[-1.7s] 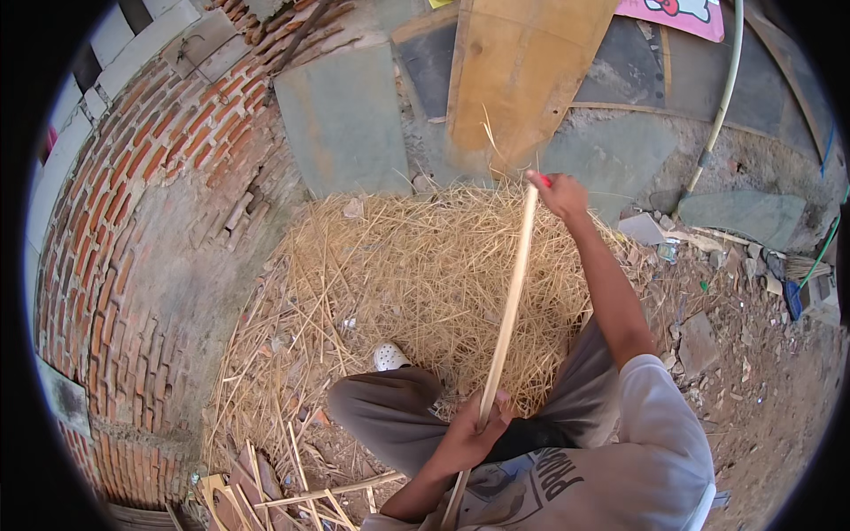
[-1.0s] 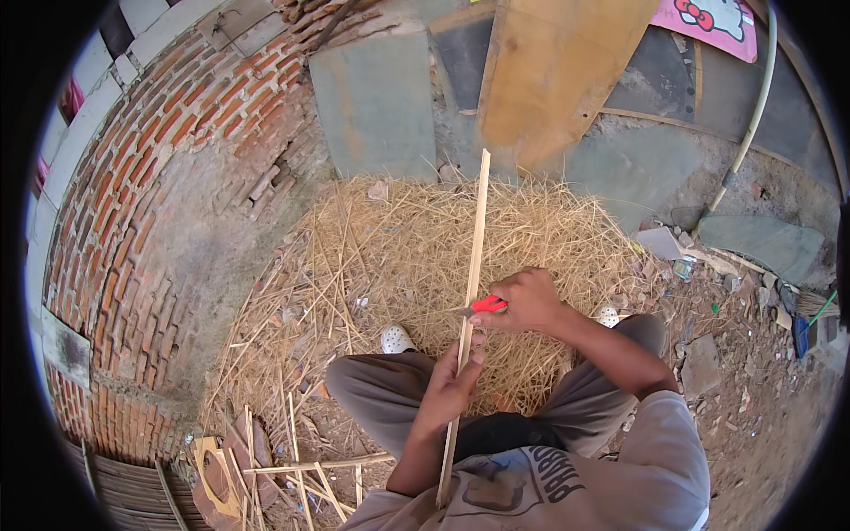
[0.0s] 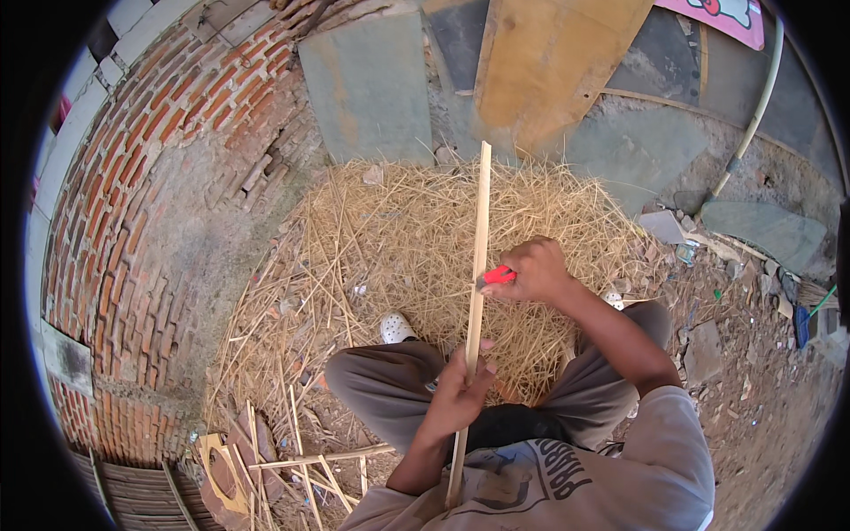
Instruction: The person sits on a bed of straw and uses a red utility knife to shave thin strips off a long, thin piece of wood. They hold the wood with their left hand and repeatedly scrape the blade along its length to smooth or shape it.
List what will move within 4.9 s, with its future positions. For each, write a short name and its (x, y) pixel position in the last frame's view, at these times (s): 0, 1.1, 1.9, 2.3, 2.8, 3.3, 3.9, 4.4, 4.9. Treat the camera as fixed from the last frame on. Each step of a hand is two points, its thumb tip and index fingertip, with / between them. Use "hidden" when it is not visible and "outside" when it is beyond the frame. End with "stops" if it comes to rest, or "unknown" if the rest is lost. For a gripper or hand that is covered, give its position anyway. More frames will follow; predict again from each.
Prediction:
long pale wooden strip: (474, 327) (459, 335) (461, 322) (459, 322) (492, 340) (461, 336) (459, 328) (436, 316) (457, 317)
red utility knife: (499, 276) (549, 213) (489, 307) (488, 294) (546, 177) (509, 251) (493, 267) (499, 282) (487, 297)
left hand: (491, 366)/(489, 344) (457, 373)/(477, 371) (469, 358)/(478, 364) (469, 359)/(478, 365) (491, 385)/(500, 392) (470, 368)/(478, 365) (468, 363)/(475, 358) (453, 350)/(461, 342) (468, 356)/(475, 351)
right hand: (482, 295)/(511, 273) (526, 210)/(551, 229) (476, 332)/(506, 301) (474, 311)/(507, 281) (527, 178)/(553, 184) (487, 263)/(519, 257) (475, 288)/(510, 272) (478, 299)/(511, 284) (473, 314)/(506, 288)

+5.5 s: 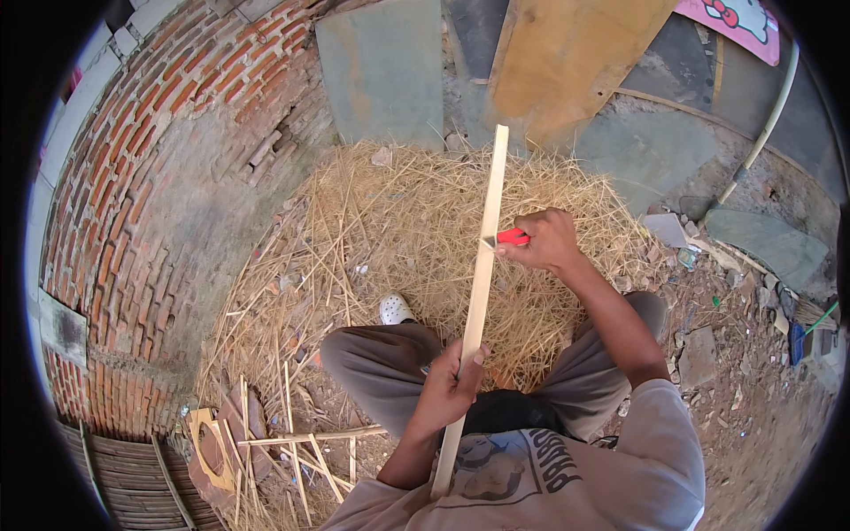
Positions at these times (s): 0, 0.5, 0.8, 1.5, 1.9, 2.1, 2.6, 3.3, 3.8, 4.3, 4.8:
long pale wooden strip: (477, 313) (499, 340) (455, 307) (460, 304) (485, 333) (481, 332) (451, 316) (481, 323) (446, 328) (452, 307) (462, 313)
red utility knife: (511, 238) (588, 162) (491, 287) (491, 273) (550, 181) (569, 178) (480, 298) (531, 200) (500, 263) (485, 284) (501, 241)
left hand: (481, 354)/(487, 356) (492, 379)/(498, 378) (465, 337)/(472, 336) (468, 338)/(474, 337) (478, 381)/(487, 379) (475, 375)/(484, 374) (453, 340)/(464, 351) (481, 357)/(485, 373) (454, 354)/(458, 360) (461, 340)/(462, 347) (470, 349)/(473, 353)
right hand: (494, 255)/(525, 239) (561, 152)/(574, 177) (475, 300)/(507, 283) (474, 294)/(508, 272) (530, 180)/(555, 197) (545, 171)/(566, 196) (466, 315)/(494, 291) (514, 200)/(538, 209) (483, 272)/(512, 264) (467, 307)/(499, 282) (486, 251)/(517, 240)

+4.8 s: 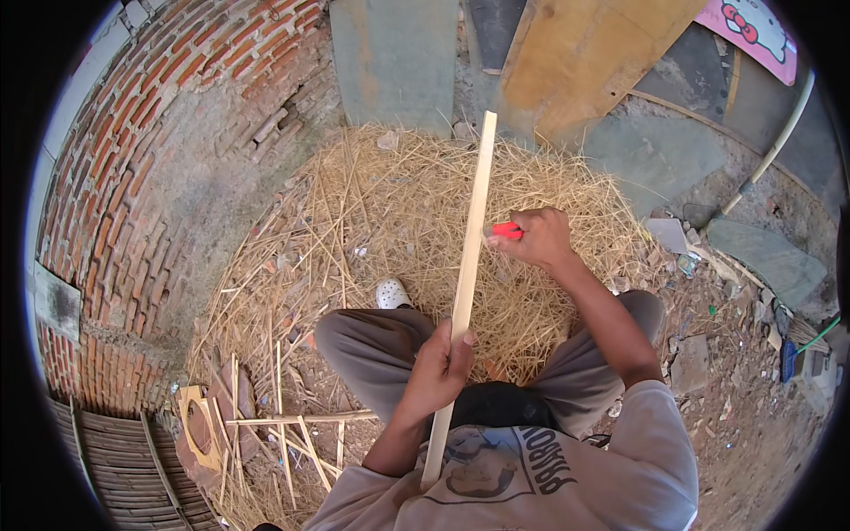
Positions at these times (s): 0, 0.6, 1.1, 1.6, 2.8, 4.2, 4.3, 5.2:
long pale wooden strip: (464, 301) (518, 350) (449, 314) (452, 307) (482, 328) (444, 315) (445, 313) (461, 329)
red utility knife: (506, 231) (600, 165) (491, 280) (479, 294) (550, 171) (470, 296) (467, 296) (496, 241)
left hand: (470, 338)/(472, 343) (479, 401)/(483, 397) (456, 347)/(462, 348) (462, 344)/(466, 347) (482, 370)/(482, 370) (448, 346)/(454, 331) (451, 347)/(452, 323) (456, 369)/(460, 353)
right hand: (491, 240)/(522, 231) (578, 150)/(588, 175) (472, 301)/(505, 281) (466, 308)/(501, 286) (530, 171)/(551, 175) (454, 317)/(485, 295) (452, 320)/(486, 298) (476, 256)/(509, 248)

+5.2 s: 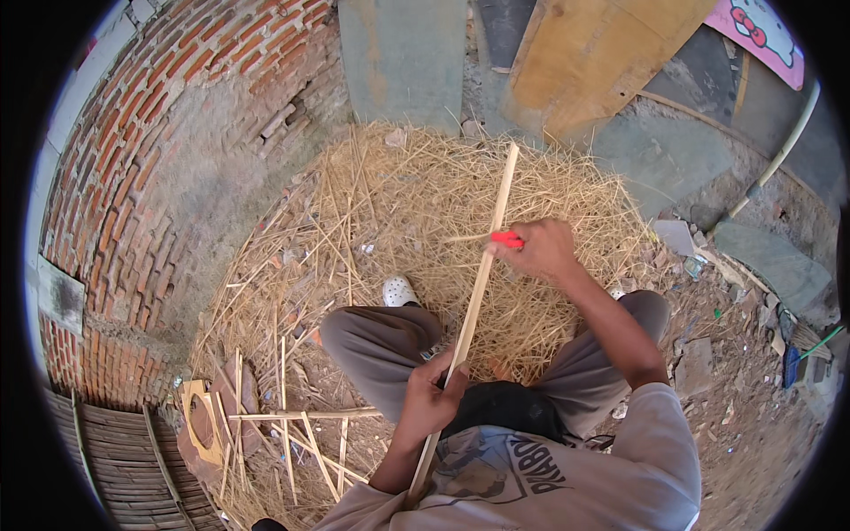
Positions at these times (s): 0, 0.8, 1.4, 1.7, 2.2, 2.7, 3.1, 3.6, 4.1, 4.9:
long pale wooden strip: (469, 327) (479, 335) (443, 339) (448, 323) (460, 332) (449, 330) (471, 341) (447, 343) (452, 335) (444, 339)
red utility knife: (506, 239) (540, 189) (552, 188) (470, 310) (507, 231) (480, 281) (534, 200) (523, 222) (490, 263) (471, 310)
left hand: (463, 367)/(468, 350) (466, 387)/(469, 369) (444, 384)/(449, 363) (446, 363)/(446, 337) (452, 374)/(448, 345) (446, 377)/(443, 349) (459, 392)/(460, 369) (446, 377)/(445, 356) (448, 376)/(444, 353) (441, 384)/(440, 352)
right hand: (486, 254)/(518, 246) (517, 200)/(546, 202) (531, 183)/(551, 206) (456, 330)/(489, 306) (482, 249)/(514, 247) (463, 302)/(496, 283) (522, 198)/(547, 209) (506, 224)/(532, 237) (467, 286)/(502, 277) (457, 317)/(490, 301)

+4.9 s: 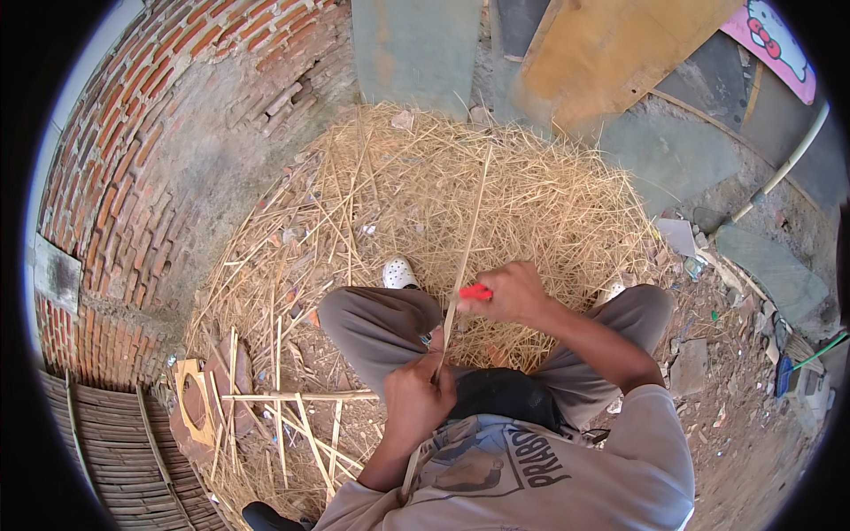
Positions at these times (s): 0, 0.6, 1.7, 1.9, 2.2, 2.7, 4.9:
long pale wooden strip: (449, 321) (457, 305) (449, 309) (455, 309) (458, 303) (474, 324) (481, 302)
red utility knife: (475, 293) (489, 260) (481, 279) (484, 276) (487, 260) (534, 188) (531, 174)
left hand: (444, 367)/(445, 334) (446, 351)/(447, 313) (447, 347)/(447, 320) (453, 346)/(453, 322) (455, 342)/(455, 320) (463, 371)/(465, 349) (469, 337)/(482, 340)
right hand: (462, 299)/(495, 285) (472, 282)/(508, 261) (464, 293)/(501, 280) (465, 299)/(501, 279) (471, 280)/(508, 261) (515, 190)/(545, 198) (513, 178)/(544, 191)

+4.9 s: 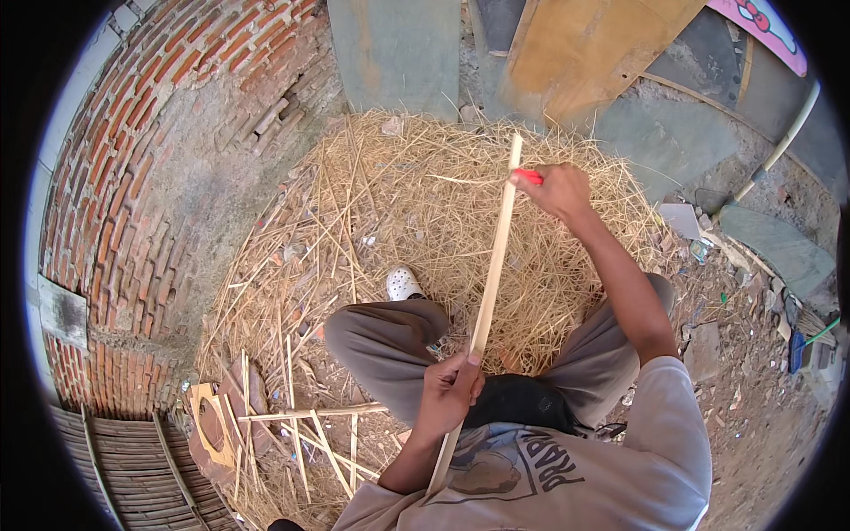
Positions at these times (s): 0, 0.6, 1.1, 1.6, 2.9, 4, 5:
long pale wooden strip: (485, 317) (463, 316) (474, 318) (456, 314) (465, 348) (467, 335) (459, 321)
red utility knife: (527, 177) (492, 264) (509, 210) (490, 253) (558, 178) (509, 225) (494, 262)
left hand: (474, 354)/(488, 355) (458, 353)/(468, 335) (467, 354)/(474, 336) (458, 351)/(451, 328) (461, 391)/(461, 377) (463, 382)/(457, 358) (449, 352)/(469, 350)
right hand: (508, 183)/(542, 193) (477, 277)/(512, 263) (484, 236)/(519, 234) (468, 285)/(505, 269) (534, 177)/(562, 202) (491, 236)/(526, 238) (472, 285)/(506, 270)

